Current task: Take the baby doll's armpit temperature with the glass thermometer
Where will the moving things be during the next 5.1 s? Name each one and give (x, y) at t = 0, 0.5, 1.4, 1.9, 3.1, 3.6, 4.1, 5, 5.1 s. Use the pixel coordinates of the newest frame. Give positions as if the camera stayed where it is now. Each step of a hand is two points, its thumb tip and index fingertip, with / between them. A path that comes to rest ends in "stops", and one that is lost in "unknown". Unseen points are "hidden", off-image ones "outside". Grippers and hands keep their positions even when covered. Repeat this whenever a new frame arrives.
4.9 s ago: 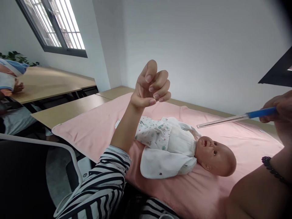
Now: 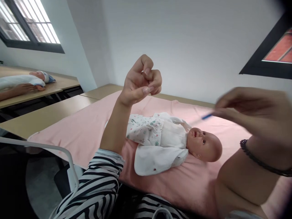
glass thermometer with blue end: hidden (198, 103) hidden hidden (187, 123) hidden hidden hidden hidden
left hand: (156, 82)/(147, 76) (167, 104)/(163, 100) (162, 113)/(162, 111) (157, 110)/(163, 108) unknown

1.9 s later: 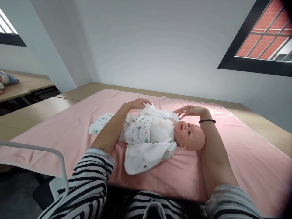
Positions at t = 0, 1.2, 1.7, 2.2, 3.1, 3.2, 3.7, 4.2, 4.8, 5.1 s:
white patterned baby onesie: (147, 129) hidden (147, 135) (148, 135) (146, 131) (146, 131) (145, 131) (146, 131) (147, 132) (147, 134)

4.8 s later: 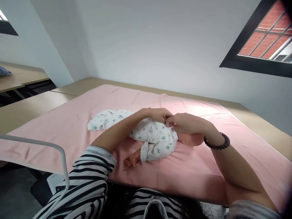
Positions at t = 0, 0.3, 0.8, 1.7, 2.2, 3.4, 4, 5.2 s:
left hand: (167, 123)/(171, 125) (169, 127)/(168, 127) (170, 125)/(168, 124) (171, 123)/(172, 124) (172, 122)/(171, 123) (160, 118)/(161, 122) (159, 123)/(160, 126) (158, 123)/(159, 124)
right hand: (176, 126)/(175, 128) (175, 125)/(174, 129) (175, 124)/(173, 124) (174, 123)/(173, 124) (173, 123)/(172, 122) (173, 125)/(171, 120) (159, 140)/(160, 126) (159, 140)/(160, 126)

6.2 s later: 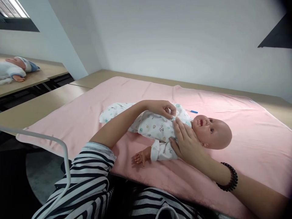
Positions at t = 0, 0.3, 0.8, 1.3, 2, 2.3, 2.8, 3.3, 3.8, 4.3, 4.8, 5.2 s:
left hand: (172, 120)/(171, 120) (171, 121)/(170, 119) (167, 115)/(165, 115) (155, 116)/(165, 120) (156, 116)/(161, 120) (156, 117)/(160, 119) (159, 120)/(158, 119) (153, 118)/(157, 118) (156, 117)/(157, 119) (159, 121)/(157, 118) (156, 118)/(158, 118) (156, 118)/(158, 118)
right hand: (170, 139)/(174, 121) (171, 139)/(172, 123) (171, 139)/(174, 123) (158, 141)/(159, 123) (160, 141)/(160, 124) (161, 140)/(160, 123) stops

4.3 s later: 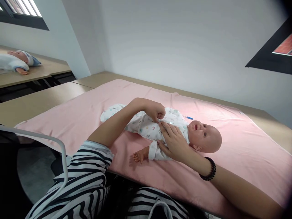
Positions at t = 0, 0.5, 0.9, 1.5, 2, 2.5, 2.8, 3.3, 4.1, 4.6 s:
left hand: (158, 123)/(157, 120) (156, 120)/(158, 120) (156, 120)/(157, 120) (152, 123)/(153, 118) (149, 121)/(148, 114) (149, 122)/(146, 115) (147, 123)/(143, 116) (147, 123)/(143, 117) (154, 115)/(151, 112) (153, 108)/(151, 107)
right hand: (159, 140)/(159, 124) (159, 140)/(159, 123) (159, 140)/(159, 124) (159, 140)/(158, 124) (158, 139)/(159, 123) (164, 136)/(160, 134) (164, 140)/(157, 140) (161, 142)/(156, 140) (159, 145)/(156, 143) (158, 144)/(157, 144)

